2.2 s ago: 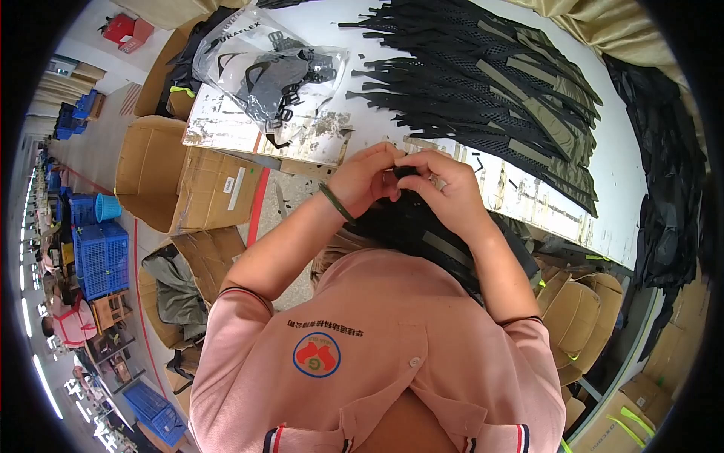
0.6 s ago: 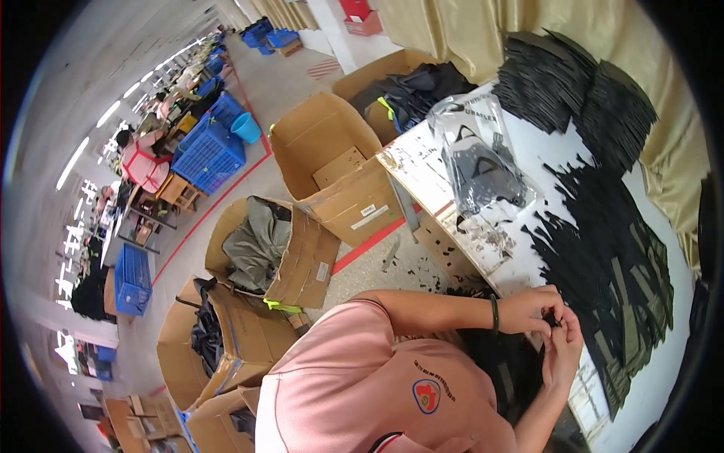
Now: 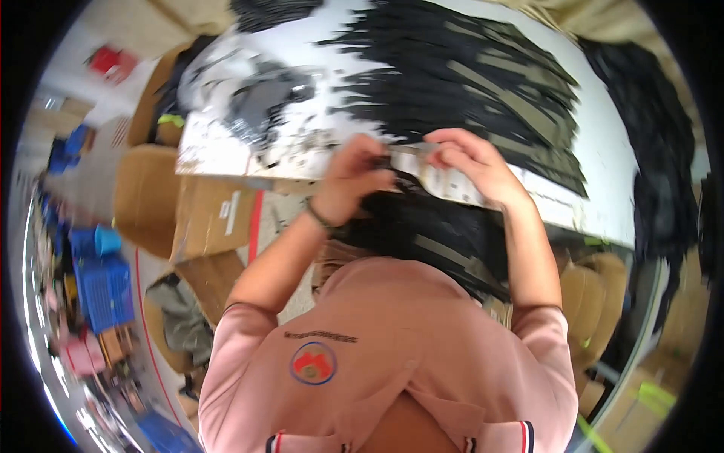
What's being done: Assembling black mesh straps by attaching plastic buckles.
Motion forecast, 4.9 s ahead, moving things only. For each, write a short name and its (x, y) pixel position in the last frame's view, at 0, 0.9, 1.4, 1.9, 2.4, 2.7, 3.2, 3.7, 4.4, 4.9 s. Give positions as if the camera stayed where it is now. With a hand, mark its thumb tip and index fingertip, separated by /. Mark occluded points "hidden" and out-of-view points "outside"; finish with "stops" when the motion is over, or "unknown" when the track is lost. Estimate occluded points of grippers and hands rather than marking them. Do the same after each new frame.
black and olive mesh strap: (455, 217) (433, 248) hidden hidden hidden hidden hidden hidden hidden hidden
black and olive mesh strap: (512, 163) (512, 163) (504, 166) (494, 186) (490, 190) (490, 187) (500, 193) (497, 201) stops
black plastic buckle: (384, 163) (334, 218) hidden hidden hidden hidden hidden hidden hidden hidden
black plastic buckle: hidden hidden hidden hidden hidden hidden (309, 116) (384, 160) (404, 170) (408, 166)
left hand: (389, 179)/(383, 157) (339, 233)/(321, 230) (418, 169)/(419, 149) (400, 178)/(398, 180) (311, 110)/(307, 95) (316, 124)/(307, 109) (324, 120)/(314, 113) (374, 151)/(379, 156) (397, 165)/(405, 171) (399, 163)/(409, 172)
right hand: (446, 153)/(432, 143) (503, 215)/(506, 199) (491, 163)/(496, 156) (424, 184)/(419, 155) (405, 170)/(406, 167) (405, 167)/(404, 163) (410, 169)/(408, 163) (410, 169)/(404, 166) (416, 176)/(415, 173) (419, 170)/(420, 168)

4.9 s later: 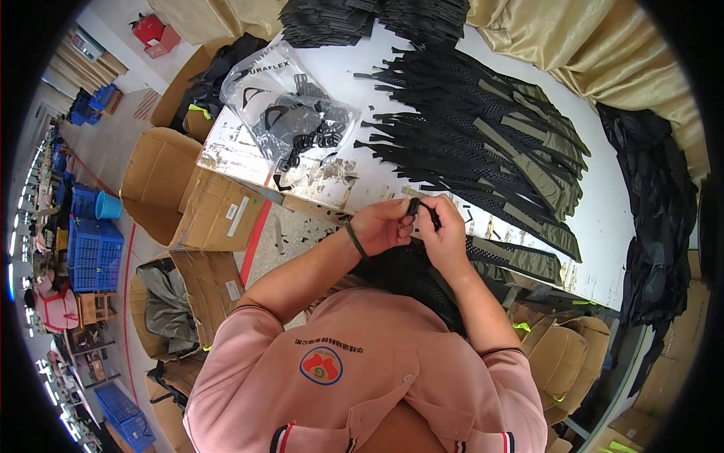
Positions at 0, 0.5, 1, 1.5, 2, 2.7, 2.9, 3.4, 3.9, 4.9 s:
black plastic buckle: (413, 206) (410, 206) (421, 210) (426, 218) (431, 210) (426, 214) (427, 215) (421, 211) (426, 214) (420, 235)
left hand: (404, 202)/(412, 212) (407, 193)/(411, 202) (421, 197)/(415, 198) (429, 209)/(427, 204) (431, 228)/(429, 204) (421, 229)/(422, 213) (421, 229)/(423, 212) (420, 212)/(411, 198) (420, 228)/(417, 209) (415, 242)/(418, 236)
right hand: (422, 211)/(423, 209) (422, 217)/(421, 211) (425, 218)/(433, 208) (430, 218)/(447, 212) (433, 216)/(448, 216) (432, 223)/(443, 209) (433, 220)/(443, 210) (415, 222)/(430, 207) (427, 221)/(440, 211) (435, 228)/(436, 223)

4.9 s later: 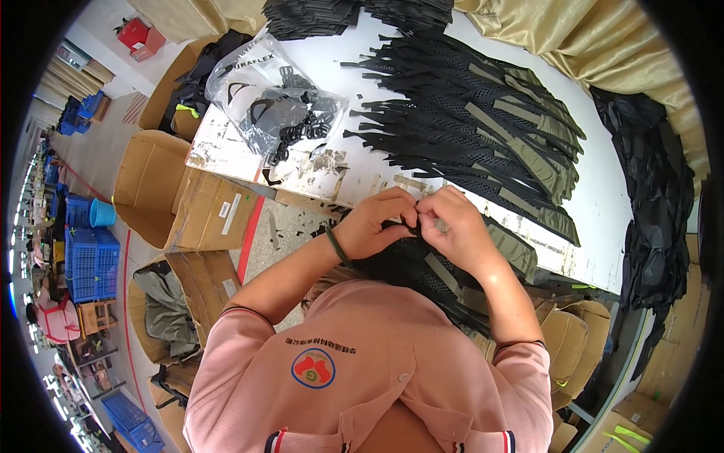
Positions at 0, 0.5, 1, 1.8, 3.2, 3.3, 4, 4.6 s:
black and olive mesh strap: (493, 234) (425, 261) (426, 267) hidden hidden hidden hidden hidden
black and olive mesh strap: (501, 196) (501, 196) (510, 197) (487, 209) (478, 223) (478, 222) (486, 231) (493, 239)
black plastic buckle: (414, 224) (338, 227) hidden hidden hidden hidden hidden hidden
black plastic buckle: hidden hidden hidden hidden (323, 127) (323, 127) (362, 166) (403, 202)
left hand: (409, 231)/(412, 225) (342, 238)/(332, 236) (371, 223)/(366, 210) (399, 199)/(401, 196) (344, 148)/(337, 147) (334, 141)/(326, 137) (361, 166)/(359, 163) (398, 187)/(406, 196)
right hand: (430, 216)/(430, 211) (441, 293)/(442, 284) (479, 185)/(479, 176) (465, 207)/(471, 203) (403, 204)/(402, 201) (403, 204)/(401, 201) (404, 199)/(402, 196) (413, 213)/(411, 206)

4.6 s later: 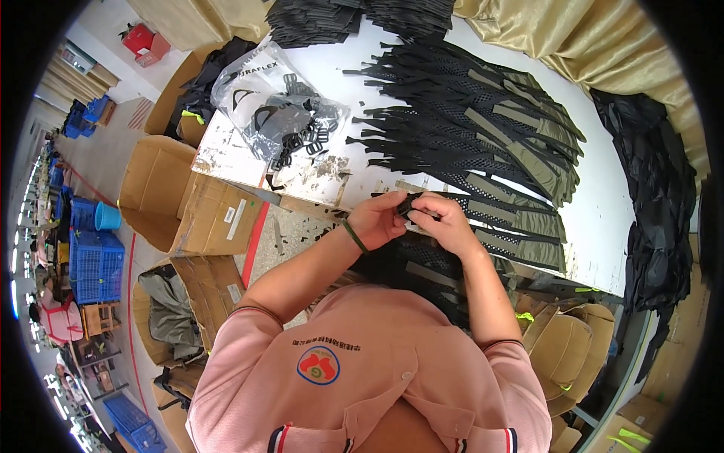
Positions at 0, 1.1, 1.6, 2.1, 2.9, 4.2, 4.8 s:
black and olive mesh strap: (488, 211) (488, 211) (488, 211) (488, 211) (483, 211) (477, 217) (480, 227)
black plastic buckle: (404, 206) (410, 211) (417, 218) (421, 220) hidden hidden hidden
black plastic buckle: hidden hidden hidden hidden hidden (318, 150) (387, 199)
left hand: (399, 192)/(407, 201) (411, 199)/(408, 200) (418, 216)/(414, 210) (413, 231)/(419, 221) (376, 212)/(380, 193) (321, 159)/(317, 148) (384, 202)/(390, 190)
right hand: (414, 217)/(412, 211) (418, 221)/(418, 214) (417, 220)/(432, 212) (429, 212)/(425, 206) (410, 202)/(409, 194) (394, 197)/(393, 194) (408, 202)/(402, 205)

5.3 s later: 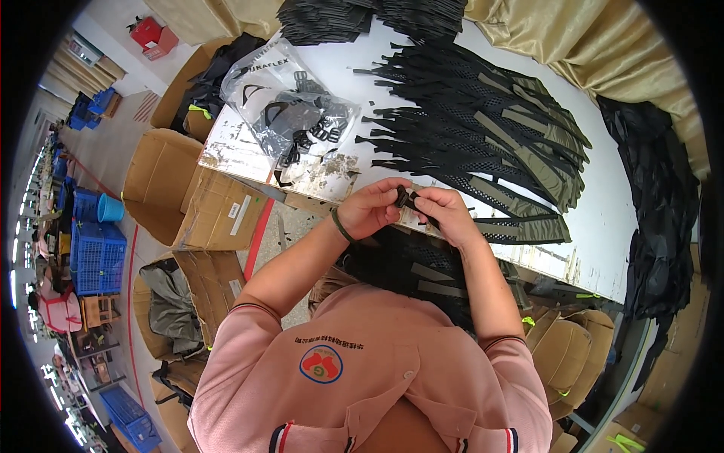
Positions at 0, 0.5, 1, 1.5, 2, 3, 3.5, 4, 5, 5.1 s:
black and olive mesh strap: (485, 190) (485, 190) (485, 190) (485, 190) (485, 190) (485, 190) (485, 190) (485, 190) (484, 206) (486, 213)
black plastic buckle: (403, 197) (405, 203) (407, 204) (408, 205) (406, 203) (420, 201) (429, 211) (426, 229) hidden hidden
left hand: (394, 193)/(408, 184) (402, 201)/(414, 191) (403, 199)/(412, 188) (403, 202)/(411, 189) (402, 202)/(412, 192) (414, 195)/(411, 194) (419, 221)/(422, 212) (422, 240)/(425, 229) (401, 195)/(405, 186) (399, 198)/(399, 194)
right hand: (419, 202)/(412, 203) (415, 211)/(411, 209) (416, 213)/(414, 215) (417, 213)/(415, 218) (416, 217)/(416, 211) (419, 211)/(431, 202) (426, 218)/(440, 210) (432, 217)/(432, 218) (455, 192)/(458, 188) (458, 200)/(461, 195)

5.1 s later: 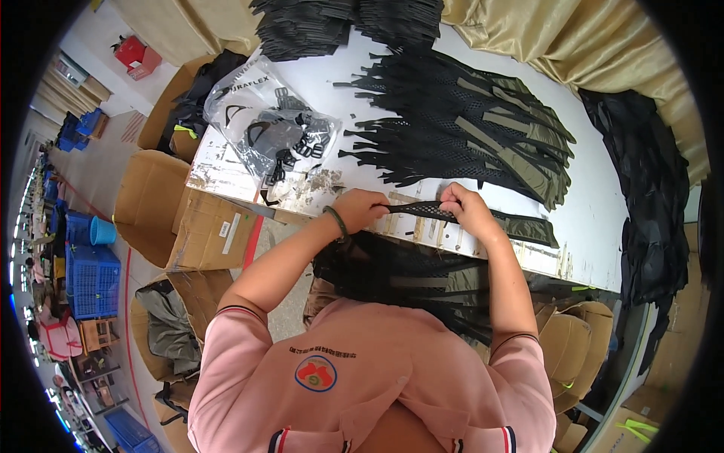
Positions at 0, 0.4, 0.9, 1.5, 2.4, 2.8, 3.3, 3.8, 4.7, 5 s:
black and olive mesh strap: (473, 219) (472, 224) (476, 222) (475, 235) (481, 239) (480, 239) (481, 238) (480, 238) (478, 243) (477, 244)
black plastic buckle: hidden hidden (319, 151) (380, 193) (393, 207) (393, 206) (393, 208) (396, 210) (401, 208) (400, 201)
left hand: (386, 209)/(386, 205) (377, 200)/(375, 200) (326, 159)/(317, 149) (380, 197)/(380, 188) (390, 216)/(390, 202) (388, 212)/(386, 201) (385, 214)/(387, 201) (388, 218)/(388, 207) stops
right hand: (445, 207)/(447, 202) (392, 216)/(387, 197) (391, 211)/(386, 204) (395, 209)/(388, 212) (403, 213)/(397, 215) (404, 212)/(395, 211) (401, 221)/(394, 220) (404, 216)/(397, 214) (408, 212)/(401, 213) (404, 208)/(399, 207)

